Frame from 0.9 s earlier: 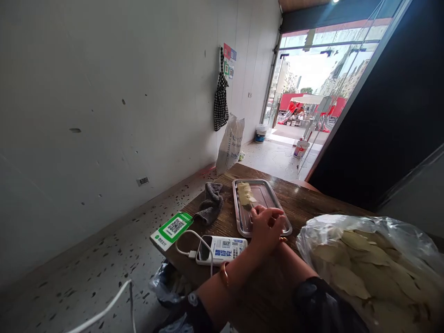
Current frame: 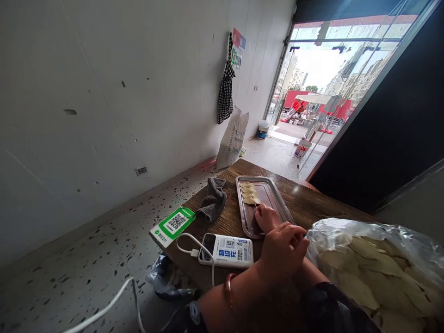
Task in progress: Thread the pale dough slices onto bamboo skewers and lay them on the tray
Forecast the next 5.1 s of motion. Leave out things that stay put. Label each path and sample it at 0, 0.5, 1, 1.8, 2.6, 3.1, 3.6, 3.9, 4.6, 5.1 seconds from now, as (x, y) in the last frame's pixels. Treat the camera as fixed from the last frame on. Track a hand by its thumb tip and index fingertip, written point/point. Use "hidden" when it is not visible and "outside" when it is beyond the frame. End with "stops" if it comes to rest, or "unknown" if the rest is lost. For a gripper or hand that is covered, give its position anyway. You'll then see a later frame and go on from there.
left hand: (306, 241)/(308, 236) (304, 239)/(307, 235) (291, 226)/(294, 221) (355, 263)/(355, 257) (348, 262)/(353, 262) (347, 257)/(350, 256) (350, 258)/(352, 256) (357, 276)/(360, 273) (369, 284)/(365, 288) (359, 259)/(350, 254)

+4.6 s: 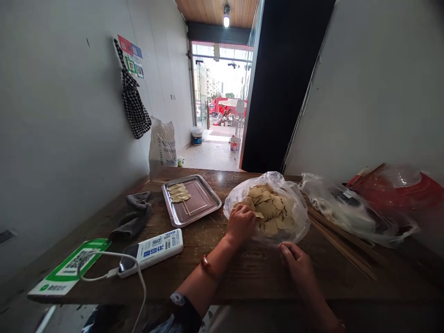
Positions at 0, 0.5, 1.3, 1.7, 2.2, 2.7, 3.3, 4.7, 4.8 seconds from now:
thin bamboo skewer: (279, 244) (270, 240) (257, 236) (257, 235) (257, 236) (258, 236) (257, 234) (260, 233) (261, 233)
pale dough slice: (248, 205) (243, 208) (249, 209) (249, 208) (250, 209) (251, 211) (250, 210) (254, 214) (255, 214)
left hand: (255, 216)/(255, 220) (240, 204)/(242, 204) (249, 210)/(246, 207) (249, 210)/(246, 208) (249, 211)/(247, 208) (253, 214)/(251, 211) (250, 211)/(246, 209) (254, 213)/(251, 213) (254, 214)/(251, 213)
right hand: (281, 246)/(278, 251) (277, 246)/(272, 239) (265, 247)/(257, 241) (265, 248)/(257, 241) (264, 248)/(257, 242) (264, 247)/(257, 242) (265, 248)/(258, 241) (265, 245)/(259, 239) (265, 244)/(259, 240)

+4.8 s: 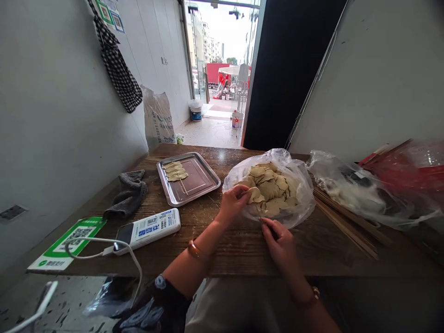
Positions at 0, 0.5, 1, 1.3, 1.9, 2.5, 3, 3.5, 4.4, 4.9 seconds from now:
thin bamboo skewer: (259, 214) (260, 220) (262, 220) (260, 221) (276, 214) (275, 215) (255, 222) (255, 222) (264, 217) (264, 218)
pale dough slice: (254, 194) (258, 205) (259, 205) (256, 201) (274, 203) (273, 202) (251, 210) (250, 211) (260, 205) (260, 206)
pale dough slice: hidden hidden hidden hidden (256, 197) (256, 193) (243, 187) stops
left hand: (252, 195)/(249, 193) (256, 205)/(255, 204) (260, 204)/(254, 210) (257, 199)/(253, 207) (248, 193)/(250, 193) (249, 192)/(251, 196) (242, 185)/(240, 186) (240, 186)/(238, 183) (243, 198)/(245, 189) (245, 198)/(245, 196)
right hand: (263, 225)/(257, 221) (264, 228)/(262, 226) (264, 229)/(260, 227) (265, 229)/(260, 226) (280, 222)/(276, 219) (278, 222)/(273, 219) (263, 231)/(258, 229) (262, 231)/(256, 227) (271, 226)/(266, 222) (271, 226)/(266, 222)

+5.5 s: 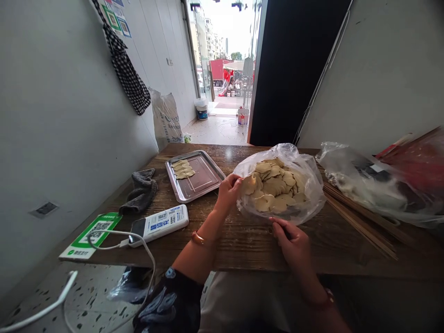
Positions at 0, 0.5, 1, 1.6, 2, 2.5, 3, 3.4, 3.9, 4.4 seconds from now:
pale dough slice: (262, 203) (256, 207) (254, 207) (256, 206) (256, 206) (257, 206) (258, 206) stops
pale dough slice: (248, 185) (247, 184) (249, 183) (255, 185) (251, 184) (254, 187) (256, 188) (259, 190) stops
left hand: (243, 180)/(243, 184) (246, 181)/(243, 179) (246, 183)/(246, 181) (254, 187)/(251, 185) (249, 184)/(248, 183) (251, 186)/(250, 186) (253, 188)/(253, 186) (257, 192)/(257, 180) (261, 196)/(258, 192) (259, 192)/(260, 198)

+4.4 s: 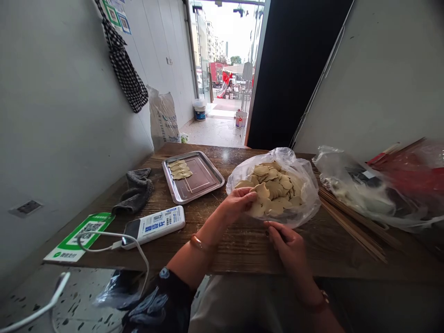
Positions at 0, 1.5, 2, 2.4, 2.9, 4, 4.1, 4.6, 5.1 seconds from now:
thin bamboo skewer: (263, 219) (287, 219) (287, 221) (287, 222) (285, 224) (272, 230) stops
pale dough slice: (259, 210) (281, 213) (281, 216) (281, 217) (281, 218) (267, 227) stops
pale dough slice: (262, 193) (281, 203) (281, 205) (282, 205) (280, 206) (264, 216) stops
left hand: (258, 194)/(259, 200) (258, 191)/(260, 191) (260, 197)/(261, 197) (243, 189)/(244, 186) (246, 188)/(247, 190) (249, 187)/(248, 185) (250, 188)/(249, 186) (253, 190)/(251, 190) (250, 189)/(247, 187)
right hand: (270, 227)/(264, 223) (286, 224)/(283, 226) (289, 226)/(283, 229) (289, 226)/(283, 230) (287, 228)/(282, 232) (276, 235)/(272, 237) stops

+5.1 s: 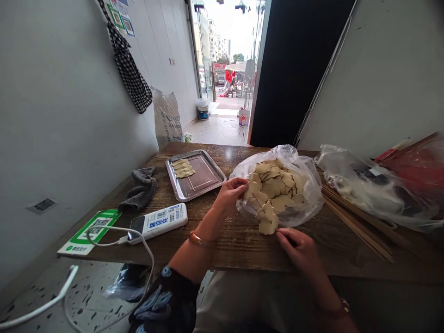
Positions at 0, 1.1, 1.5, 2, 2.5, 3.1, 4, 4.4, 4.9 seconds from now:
thin bamboo skewer: (274, 228) (274, 227) (277, 225) (272, 224) (267, 223) (269, 221) (282, 219) (280, 219) (268, 226)
pale dough slice: (268, 225) (269, 223) (271, 221) (265, 220) (262, 217) (265, 216) (278, 211) (276, 212) (268, 217)
pale dough slice: (266, 214) (267, 213) (270, 211) (264, 210) (262, 208) (265, 208) (278, 202) (276, 203) (263, 209)
pale dough slice: (251, 190) (259, 194) (266, 199) (263, 195) (261, 195) (265, 196) (277, 192) (274, 193) (258, 200)
left hand: (251, 186)/(248, 185) (257, 191)/(256, 190) (263, 199)/(261, 183) (265, 197)/(263, 200) (261, 193)/(260, 200) (265, 196)/(265, 199) (243, 185)/(243, 184) (247, 187)/(247, 181) (243, 179)/(241, 180)
right hand: (278, 234)/(273, 235) (279, 232)/(274, 233) (281, 230)/(276, 230) (276, 228)/(271, 230) (273, 229)/(267, 226) (275, 227)/(270, 226) (285, 224)/(279, 221) (283, 225)/(277, 222) (273, 232)/(267, 229)

